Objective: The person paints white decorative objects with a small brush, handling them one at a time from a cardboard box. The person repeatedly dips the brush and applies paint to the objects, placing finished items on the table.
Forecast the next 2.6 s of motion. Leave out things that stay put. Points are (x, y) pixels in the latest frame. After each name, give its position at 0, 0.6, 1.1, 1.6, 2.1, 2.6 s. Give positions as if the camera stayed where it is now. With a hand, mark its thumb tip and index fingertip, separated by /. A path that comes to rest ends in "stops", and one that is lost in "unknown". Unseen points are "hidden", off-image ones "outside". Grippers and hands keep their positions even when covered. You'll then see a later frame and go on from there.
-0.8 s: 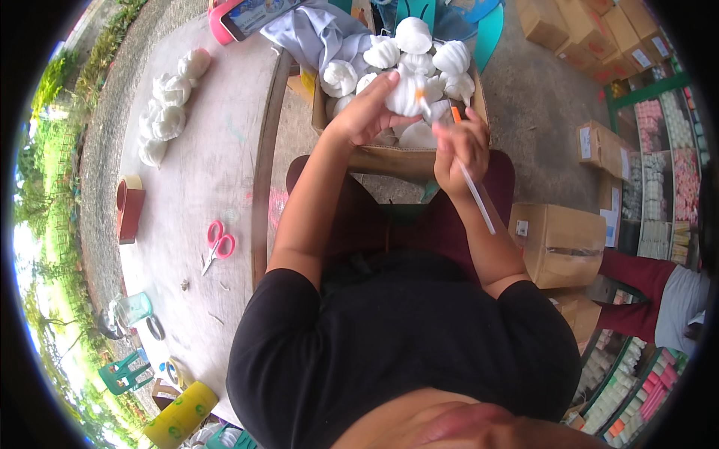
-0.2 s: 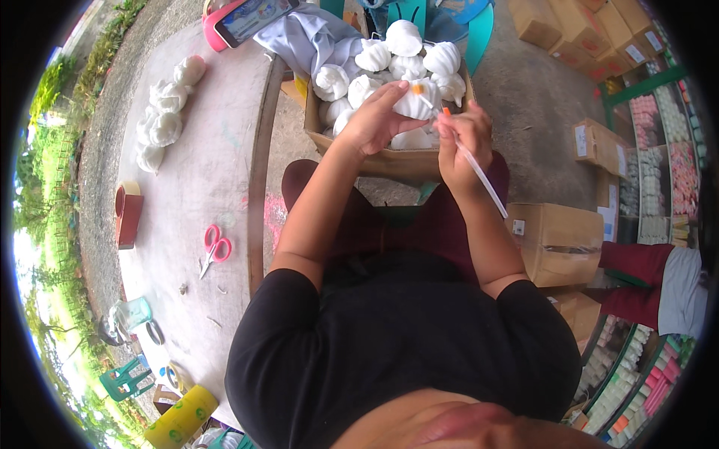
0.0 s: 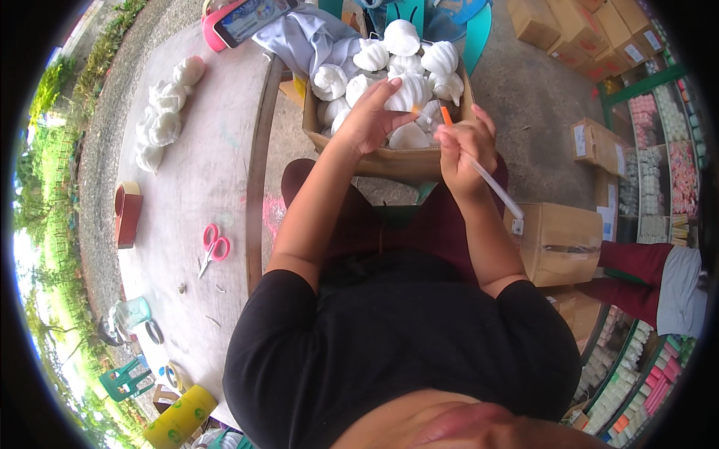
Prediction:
white ridged ornament: (409, 93) (408, 110) (409, 109) (405, 110) (409, 109) (404, 104)
right hand: (433, 132)/(442, 128) (444, 126)/(442, 140) (442, 124)/(441, 141) (445, 126)/(444, 143) (449, 122)/(443, 138) (462, 124)/(451, 140)

